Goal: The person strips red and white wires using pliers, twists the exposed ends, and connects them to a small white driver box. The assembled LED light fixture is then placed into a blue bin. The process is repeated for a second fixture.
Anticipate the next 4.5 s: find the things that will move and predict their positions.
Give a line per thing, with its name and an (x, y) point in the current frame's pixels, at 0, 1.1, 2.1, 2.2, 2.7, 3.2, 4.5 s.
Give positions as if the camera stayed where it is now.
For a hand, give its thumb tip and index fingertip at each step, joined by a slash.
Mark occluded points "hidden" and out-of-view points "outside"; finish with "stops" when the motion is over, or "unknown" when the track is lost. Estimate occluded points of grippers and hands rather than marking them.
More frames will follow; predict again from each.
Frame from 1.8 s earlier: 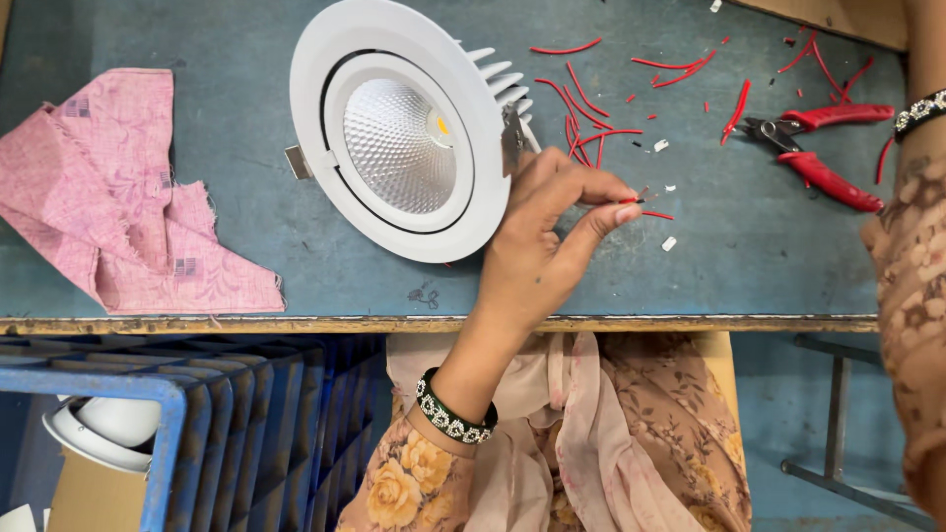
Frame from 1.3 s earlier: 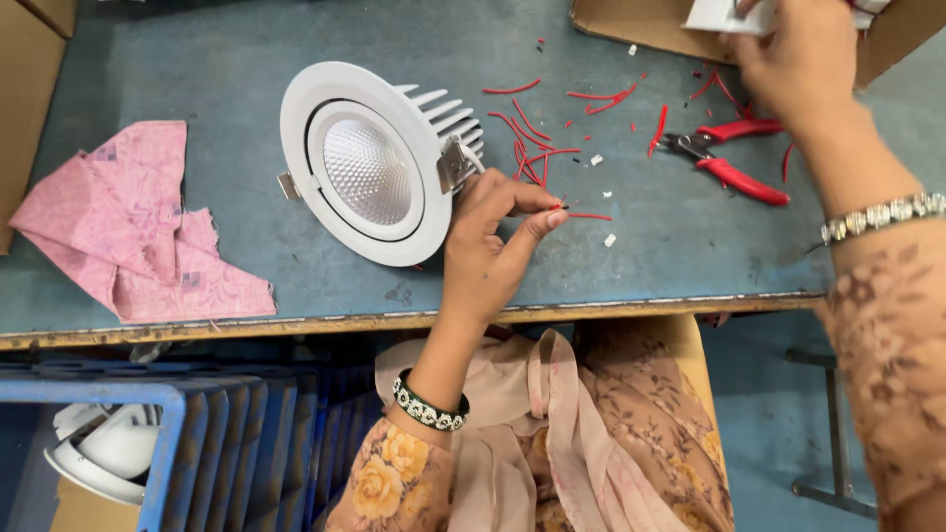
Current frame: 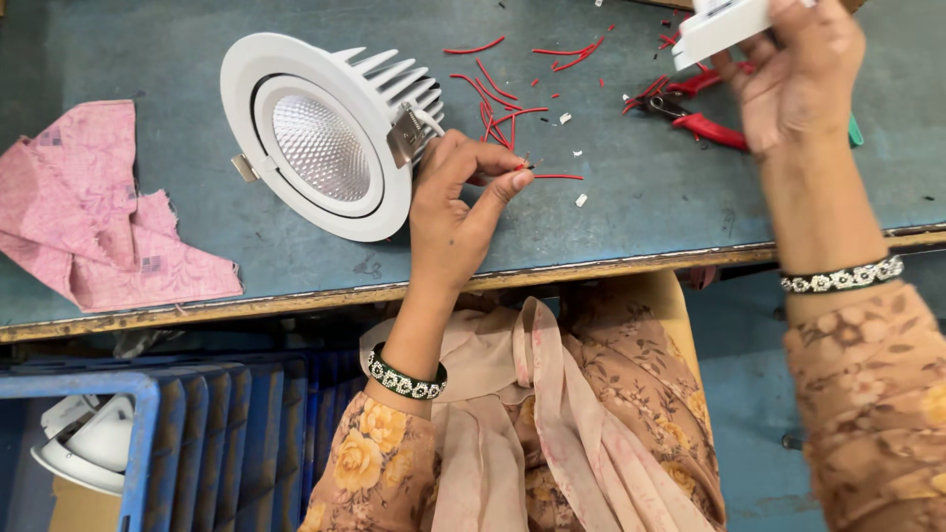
white LED downlight fixture with cable: (331, 136) (335, 133) (358, 118) (362, 121) (362, 130) stops
small white driver box: (724, 27) (682, 73) (605, 125) stops
left hand: (530, 175)/(519, 167) (533, 174)/(519, 162) (555, 168)/(558, 155) (560, 170)/(566, 155) (572, 170)/(573, 157) (565, 166)/(565, 153) (570, 160)/(563, 151)
right hand: (793, 1)/outside (704, 108)/(661, 50) (604, 167)/(589, 108) stops

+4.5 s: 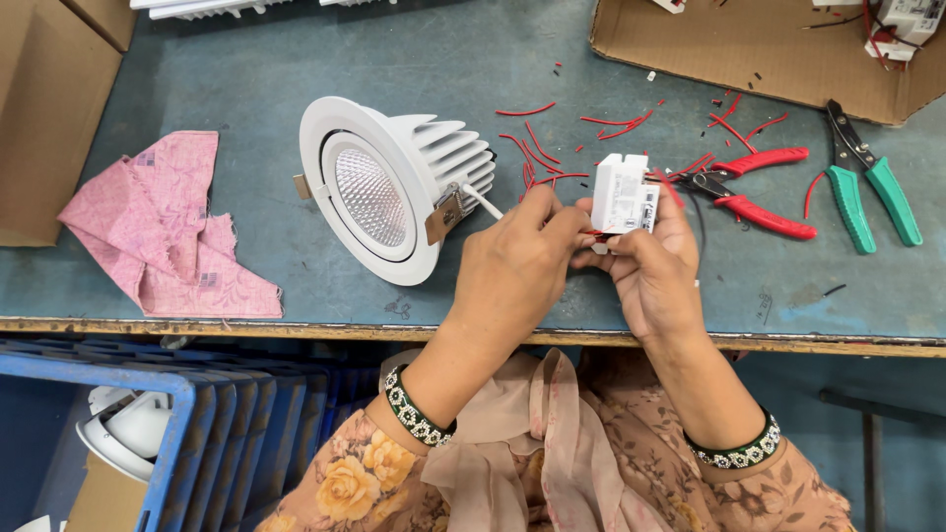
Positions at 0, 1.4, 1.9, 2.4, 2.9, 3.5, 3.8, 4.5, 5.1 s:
white LED downlight fixture with cable: (392, 188) (421, 178) (417, 186) (418, 173) (418, 170) (422, 171) stops
small white driver box: (624, 198) (649, 189) stops
left hand: (586, 232)/(580, 223) (582, 261)/(571, 246) (569, 263)/(561, 268) (570, 272)/(565, 260) (574, 268)/(561, 258) (563, 260)/(554, 262) (570, 280)/(564, 270) (575, 277)/(562, 268) (566, 275)/(558, 265)
right hand: (618, 237)/(621, 181) (598, 255)/(605, 245) (603, 244)/(612, 249) (611, 240)/(593, 283) (598, 274)/(597, 266) (652, 231)/(661, 230) (605, 264)/(580, 286) (598, 282)/(600, 275) (759, 133)/(747, 141)

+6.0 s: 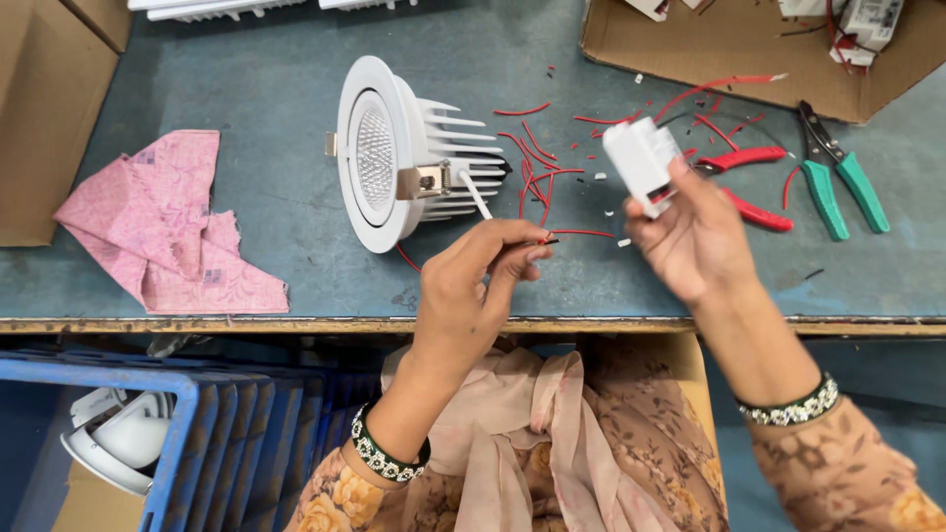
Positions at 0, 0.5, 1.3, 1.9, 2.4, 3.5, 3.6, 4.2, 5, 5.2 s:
small white driver box: (645, 163) (604, 185) (584, 190) (576, 192) (577, 192) (578, 193) (579, 192) (577, 189) stops
left hand: (533, 248)/(538, 233) (556, 248)/(557, 233) (556, 245)/(550, 230) (553, 244)/(543, 231) (551, 243)/(541, 233) (550, 242)/(537, 234) (550, 241)/(537, 233) (556, 238)/(550, 227) stops
right hand: (681, 161)/(648, 147) (618, 222)/(597, 176) (589, 232)/(578, 194) (576, 231)/(570, 190) (574, 235)/(575, 190) (575, 237)/(575, 190) (575, 236)/(576, 188) (574, 231)/(571, 189) stops

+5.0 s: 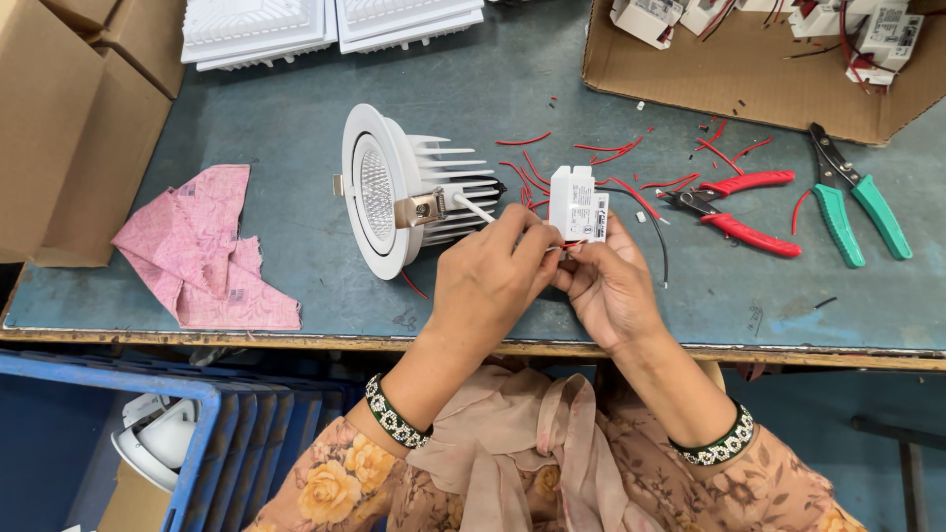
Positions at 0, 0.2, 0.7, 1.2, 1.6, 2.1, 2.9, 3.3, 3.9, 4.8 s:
small white driver box: (578, 205) (578, 205) (572, 207) (571, 241) (561, 242) (556, 241) (553, 245) stops
left hand: (554, 252)/(549, 241) (555, 250)/(550, 239) (556, 255)/(551, 241) (555, 261)/(550, 253) (549, 264)/(543, 258) (557, 269)/(544, 262) (553, 268)/(535, 263) (553, 271)/(540, 261) (549, 269)/(541, 264) (552, 276)/(538, 274)
right hand: (578, 247)/(578, 205) (578, 245)/(578, 203) (583, 247)/(569, 209) (581, 276)/(604, 245) (575, 267)/(574, 258) (575, 267)/(580, 260) (617, 225)/(612, 224) (572, 265)/(567, 255) (573, 276)/(567, 255) (570, 275)/(573, 278)

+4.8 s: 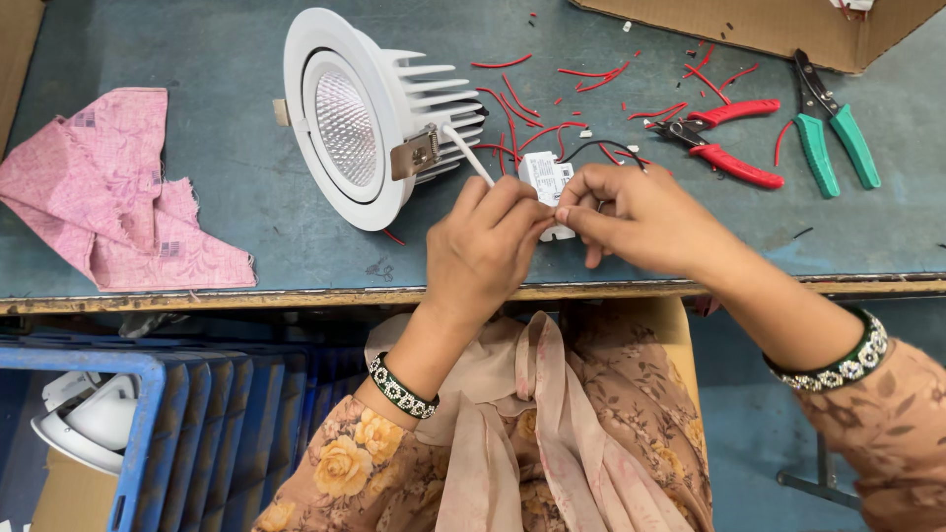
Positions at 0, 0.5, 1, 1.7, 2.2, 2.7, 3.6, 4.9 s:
white LED downlight fixture with cable: (371, 120) (373, 116) (374, 119) (372, 120) (379, 110) (388, 106) (392, 105) (402, 110)
small white driver box: (548, 189) (550, 188) (547, 189) (543, 190) (550, 190) (558, 189) (561, 189) (579, 169)
left hand: (552, 218)/(539, 215) (544, 216)/(532, 212) (548, 216)/(532, 208) (535, 215)/(524, 218) (551, 210)/(535, 206) (551, 215)/(540, 206) (550, 218)/(535, 209) (560, 230)/(560, 211)
right hand: (567, 218)/(568, 221) (579, 210)/(578, 214) (560, 214)/(559, 202) (555, 212)/(561, 219) (647, 356)/(626, 355) (593, 303)/(606, 278) (584, 345)/(580, 333) (594, 214)/(594, 138)

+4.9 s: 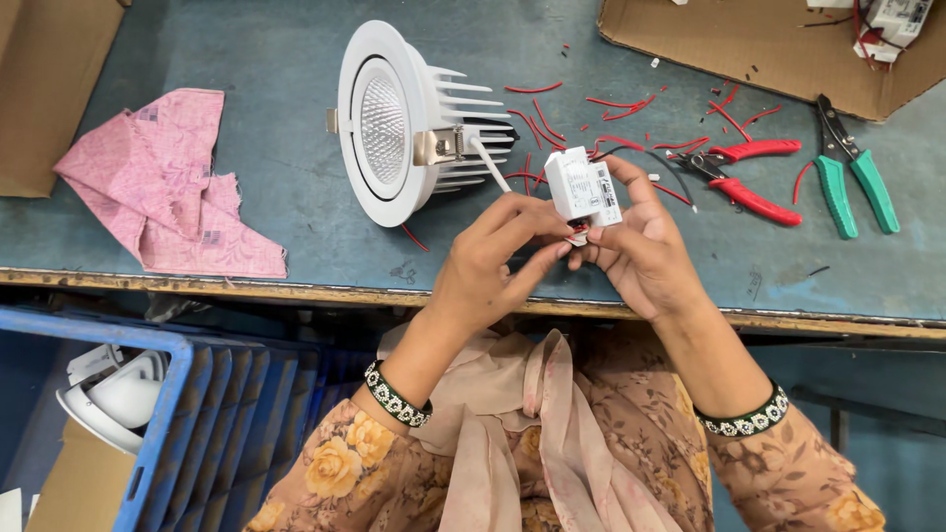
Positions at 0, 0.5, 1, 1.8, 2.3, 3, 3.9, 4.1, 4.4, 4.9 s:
white LED downlight fixture with cable: (414, 124) (411, 139) (414, 132) (403, 132) (403, 130) (402, 132) (403, 141) (404, 147) (404, 142) (384, 126)
small white driver box: (582, 189) (593, 184) (594, 187) (595, 187) (593, 185) (601, 179) (605, 170) (605, 174) (605, 185) (610, 182)
left hand: (560, 246)/(560, 228) (562, 243)/(583, 221) (558, 243)/(584, 224) (550, 238)/(574, 215) (549, 234)/(572, 212) (582, 228)/(592, 209) (607, 230)/(617, 215) (610, 234)/(622, 220) (578, 239)/(595, 206) (532, 183)/(530, 164)
right hand: (596, 233)/(600, 160) (602, 222)/(609, 156) (603, 225)/(609, 158) (597, 230)/(614, 163) (595, 227)/(613, 162) (606, 211)/(626, 155) (601, 206)/(630, 154) (608, 203)/(630, 158) (620, 217)/(624, 156) (620, 221)/(629, 152)

